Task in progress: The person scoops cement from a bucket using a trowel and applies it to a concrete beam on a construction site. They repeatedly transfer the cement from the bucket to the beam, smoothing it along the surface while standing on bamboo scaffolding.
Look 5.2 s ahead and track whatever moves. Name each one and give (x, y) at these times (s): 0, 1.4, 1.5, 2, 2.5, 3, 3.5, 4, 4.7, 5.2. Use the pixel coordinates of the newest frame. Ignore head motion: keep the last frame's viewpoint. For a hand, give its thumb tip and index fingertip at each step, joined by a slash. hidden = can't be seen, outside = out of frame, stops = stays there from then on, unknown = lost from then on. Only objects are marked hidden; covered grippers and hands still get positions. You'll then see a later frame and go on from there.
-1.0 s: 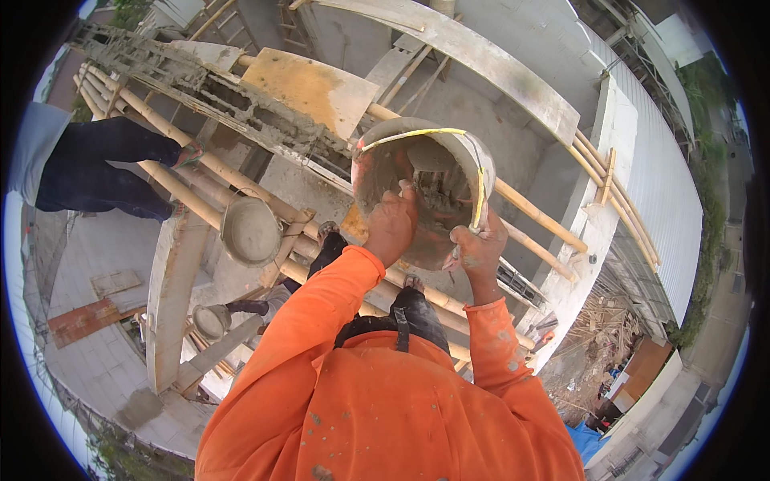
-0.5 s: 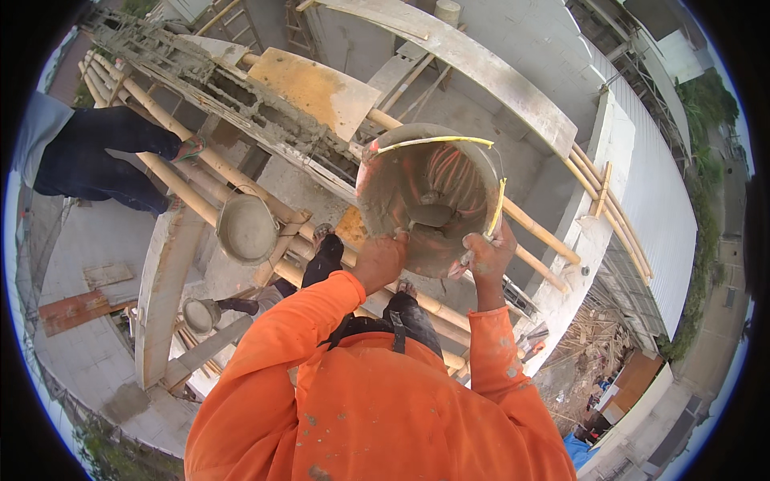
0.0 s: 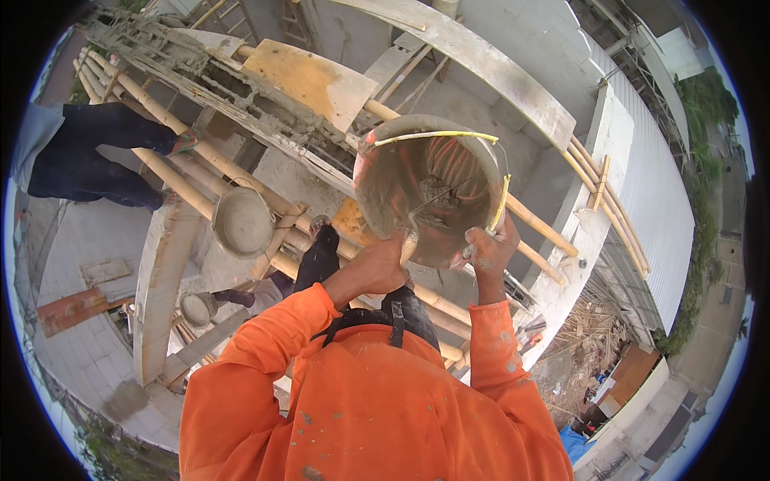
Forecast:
cement-coated bucket with yellow handle: (431, 190) (422, 194) (425, 194) (426, 190) (428, 214) (439, 217) (466, 205) (508, 263) (482, 257) (501, 343)
steel trowel with wooden handle: (416, 221) (416, 186) (413, 206) (399, 176) (424, 222) (442, 231) (419, 217) (297, 154) (284, 169) (311, 200)
left hand: (396, 272)/(397, 239) (399, 220)/(405, 191) (388, 234)/(397, 208) (397, 208)/(387, 179) (399, 251)/(403, 234) (402, 270)/(422, 241) (383, 273)/(399, 229) (297, 161)/(308, 151) (291, 193)/(291, 193) (301, 230)/(301, 226)
right hand: (473, 232)/(481, 203) (472, 228)/(475, 207) (475, 226)/(479, 208) (451, 228)/(462, 229) (460, 257)/(473, 246) (508, 274)/(509, 254) (515, 255)/(525, 237) (540, 297)/(546, 287) (515, 295)/(524, 292) (499, 368)/(503, 370)

